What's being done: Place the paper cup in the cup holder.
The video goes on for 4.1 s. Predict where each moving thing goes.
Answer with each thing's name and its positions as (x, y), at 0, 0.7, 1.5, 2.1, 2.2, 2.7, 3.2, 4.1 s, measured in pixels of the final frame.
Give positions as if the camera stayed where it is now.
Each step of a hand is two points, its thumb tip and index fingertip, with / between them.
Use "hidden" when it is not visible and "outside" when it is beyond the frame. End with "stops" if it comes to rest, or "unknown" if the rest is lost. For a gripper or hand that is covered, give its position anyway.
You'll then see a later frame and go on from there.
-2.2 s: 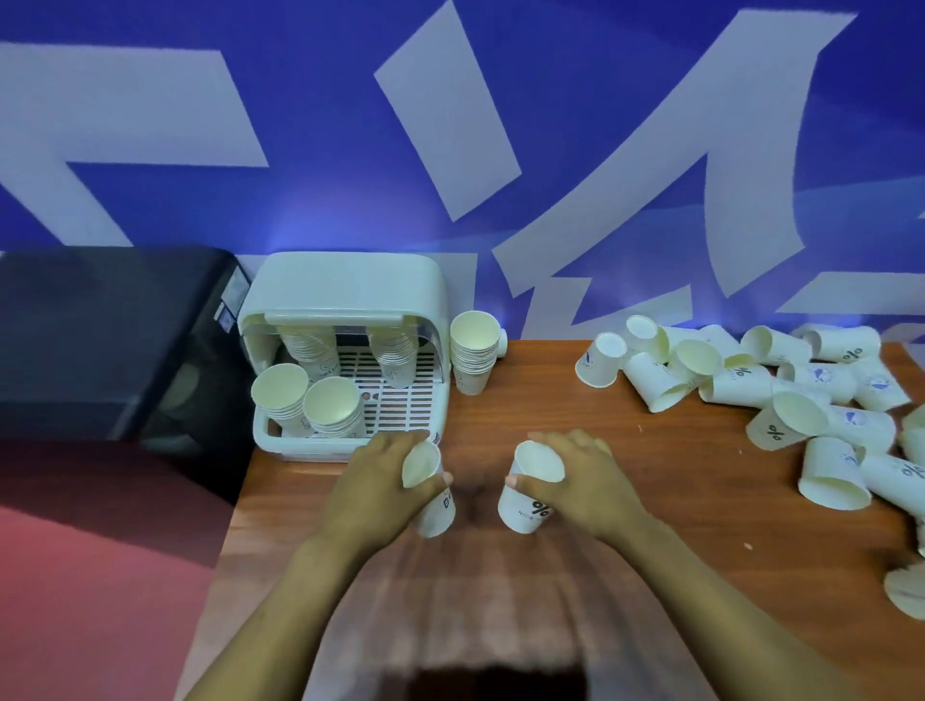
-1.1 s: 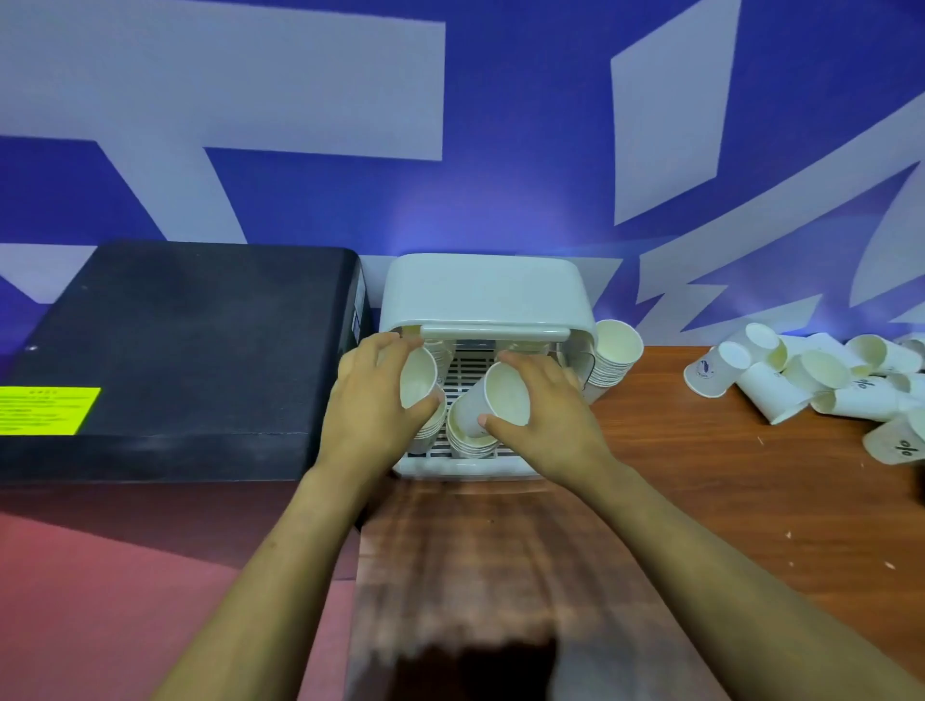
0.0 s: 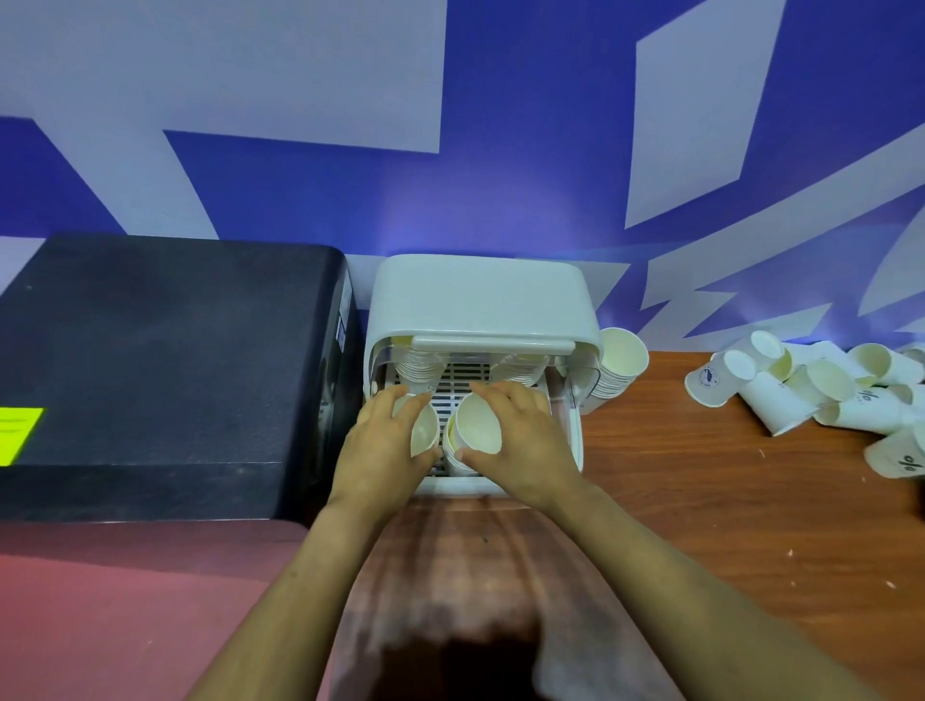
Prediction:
white paper cup: (775, 403) (775, 403) (775, 403) (775, 403) (775, 403) (786, 411) (791, 431) (851, 504)
white paper cup with percent sign: (899, 452) (899, 452) (899, 452) (899, 452) (899, 452) (895, 449) (895, 453) (886, 504)
left hand: (438, 444)/(425, 387) (441, 460)/(427, 393) (667, 548)/(661, 503) (870, 511)/(878, 458) (862, 484)/(882, 438) (789, 431)/(816, 394) (817, 452)/(821, 410) (924, 553)/(866, 461)
right hand: (456, 448)/(472, 377) (484, 478)/(497, 404) (734, 550)/(722, 512) outside outside outside outside outside

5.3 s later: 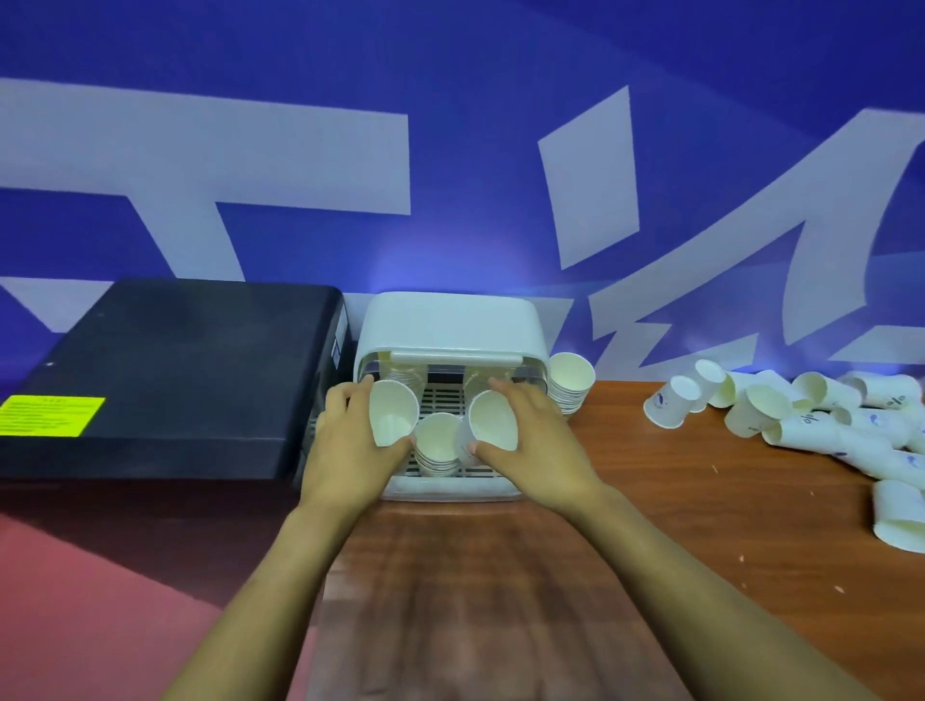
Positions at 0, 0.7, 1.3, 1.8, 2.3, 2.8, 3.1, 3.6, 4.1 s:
white paper cup with percent sign: (488, 426) (446, 431) stops
white paper cup with blue logo: (672, 402) (672, 402) (672, 402) (672, 402) (672, 402) (672, 402) (675, 401) (663, 406) (679, 423)
white paper cup with dark print: (704, 382) (704, 382) (704, 382) (704, 382) (704, 382) (704, 382) (707, 383) (689, 389) (746, 382)
left hand: (411, 435)/(372, 371) (413, 436)/(371, 387) (430, 458)/(395, 394) (508, 494)/(495, 442) (669, 475)/(651, 436) (741, 429)/(718, 390) (710, 409)/(689, 375) (698, 401)/(667, 380) (713, 440)/(684, 412)
right hand: (469, 442)/(486, 376) (429, 440)/(442, 389) (452, 459)/(463, 403) (576, 505)/(574, 479) (732, 482)/(718, 459) (788, 421)/(774, 388) (746, 385)/(740, 351) (698, 379)/(711, 369) (753, 387)/(762, 354)

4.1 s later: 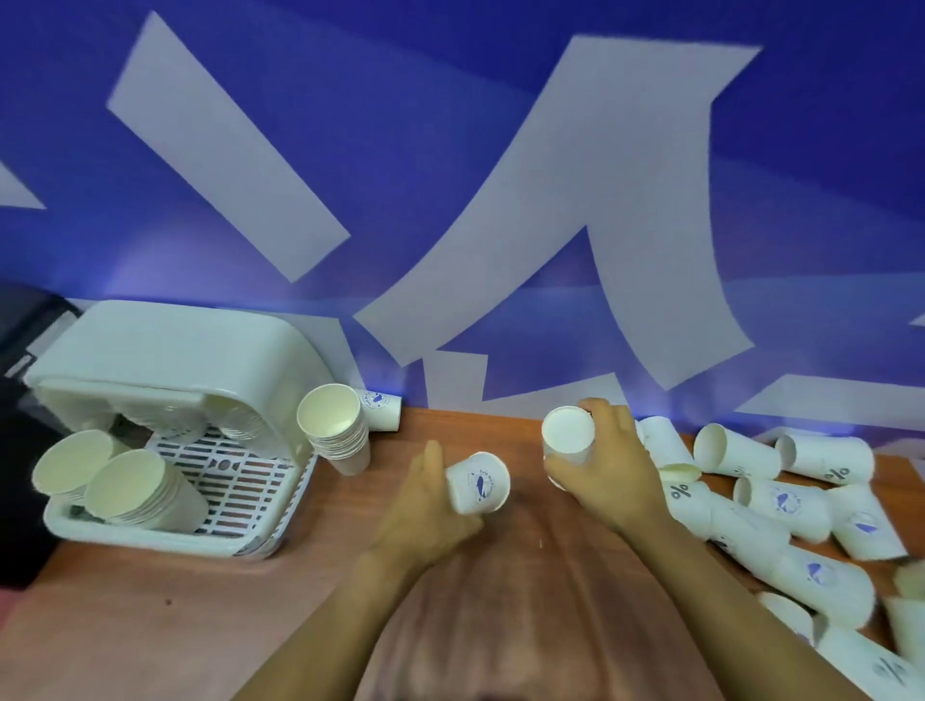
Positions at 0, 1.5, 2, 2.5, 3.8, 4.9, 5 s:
white paper cup with blue logo: (477, 484) (49, 469) (55, 441) (71, 447) (82, 454) stops
white paper cup with dark print: (568, 441) (159, 494) (114, 475) (109, 474) (128, 481) stops
left hand: (480, 520)/(444, 480) outside (16, 481)/outside (46, 479)/(7, 433) (163, 562)/(188, 507) (414, 427)/(415, 401) (409, 425)/(410, 399)
right hand: (545, 454)/(576, 408) (77, 532)/(132, 467) (58, 500)/(95, 428) (42, 499)/(83, 418) (280, 552)/(303, 521) (567, 455)/(594, 409) (566, 457)/(595, 408)

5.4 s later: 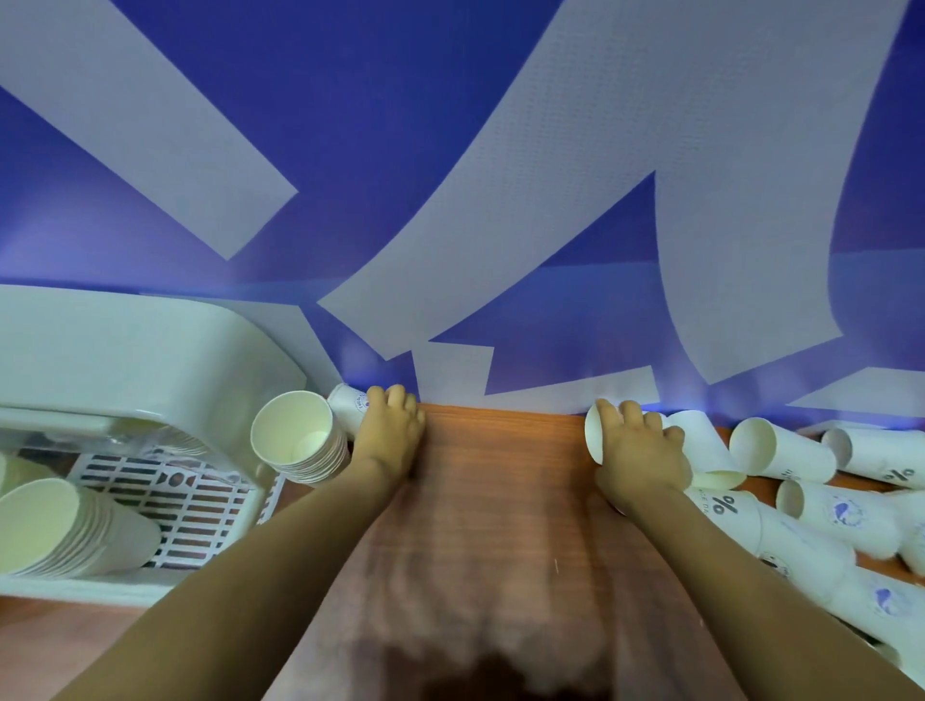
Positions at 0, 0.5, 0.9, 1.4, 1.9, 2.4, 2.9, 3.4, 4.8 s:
white paper cup with blue logo: (353, 409) (390, 432) (417, 494) (281, 632) outside outside outside outside outside
white paper cup: (610, 434) (580, 432) (557, 468) (473, 575) (159, 678) outside outside outside (24, 529)
left hand: (405, 429)/(411, 400) (429, 452)/(454, 418) (406, 524)/(413, 458) outside/(254, 580) outside outside outside outside outside
right hand: (606, 458)/(604, 399) (586, 449)/(583, 395) (546, 512)/(576, 408) (439, 643)/(491, 516) outside/(174, 627) outside outside outside outside/(83, 556)

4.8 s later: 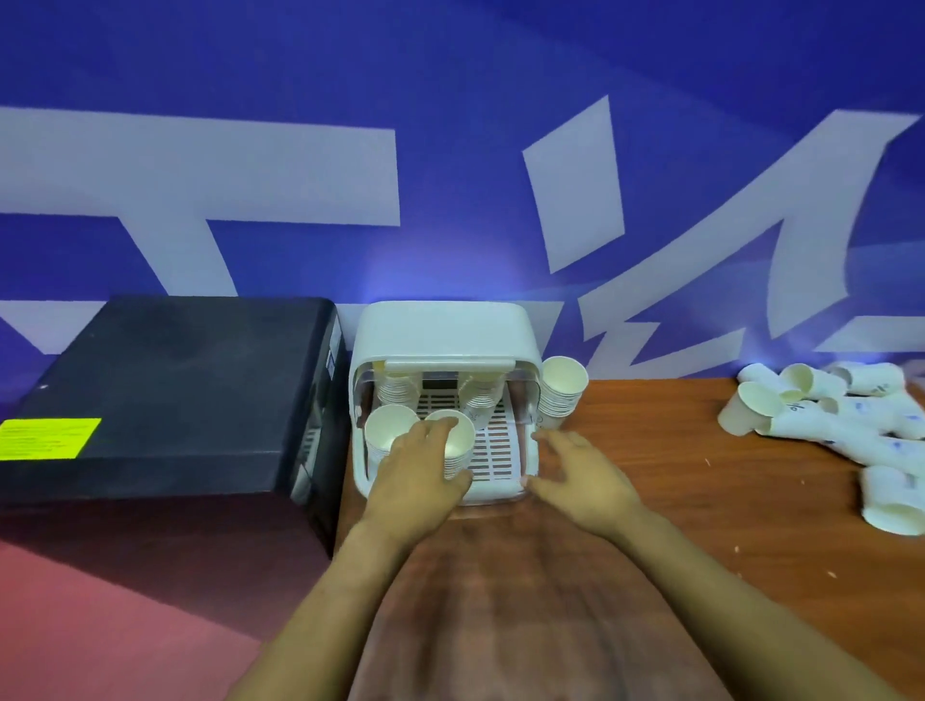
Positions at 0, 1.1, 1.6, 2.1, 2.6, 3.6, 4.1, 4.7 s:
white paper cup with blue logo: (893, 499) (893, 499) (896, 499) (881, 493) (877, 505) (578, 514) (432, 458) (394, 409)
white paper cup: hidden outside outside outside outside (690, 529) (564, 488) (465, 416)
left hand: (469, 466)/(456, 413) (891, 557)/(844, 525) outside/(889, 463) outside/(886, 466) outside/(878, 485) (617, 529)/(579, 465) (457, 481)/(432, 420) (409, 417)/(390, 375)
right hand: (522, 475)/(531, 426) outside outside outside outside (687, 535)/(667, 475) (557, 495)/(547, 434) (457, 429)/(458, 373)

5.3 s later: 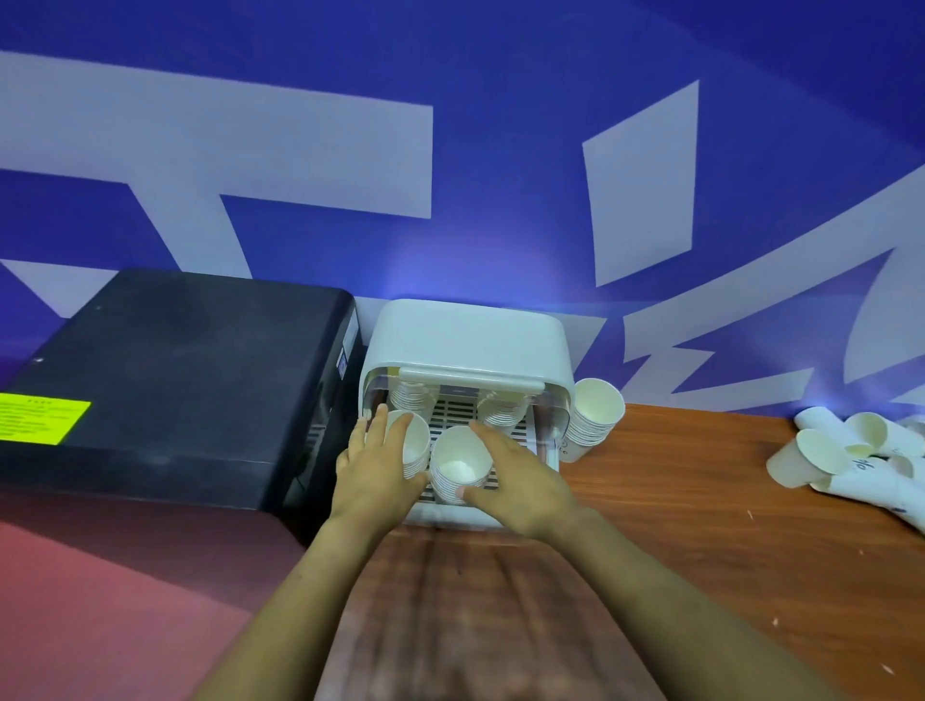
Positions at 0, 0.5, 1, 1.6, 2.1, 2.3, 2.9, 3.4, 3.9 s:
white paper cup with percent sign: (858, 483) (858, 483) (858, 483) (858, 483) (858, 483) (860, 476) (866, 506) (821, 557) (743, 552)
white paper cup with blue logo: (924, 504) (924, 504) (924, 504) (924, 504) (924, 504) (919, 495) (902, 500) (911, 510) (871, 549)
left hand: (430, 467)/(407, 407) (527, 519)/(531, 481) (716, 573)/(705, 532) outside/(913, 544) outside/(922, 474) (905, 504)/(908, 460) (888, 506)/(891, 468) (884, 577)/(843, 516) (812, 601)/(758, 531)
right hand: (458, 487)/(471, 416) (572, 525)/(570, 492) (795, 566)/(778, 540) outside outside outside outside/(922, 470) outside (907, 574)/(887, 505)

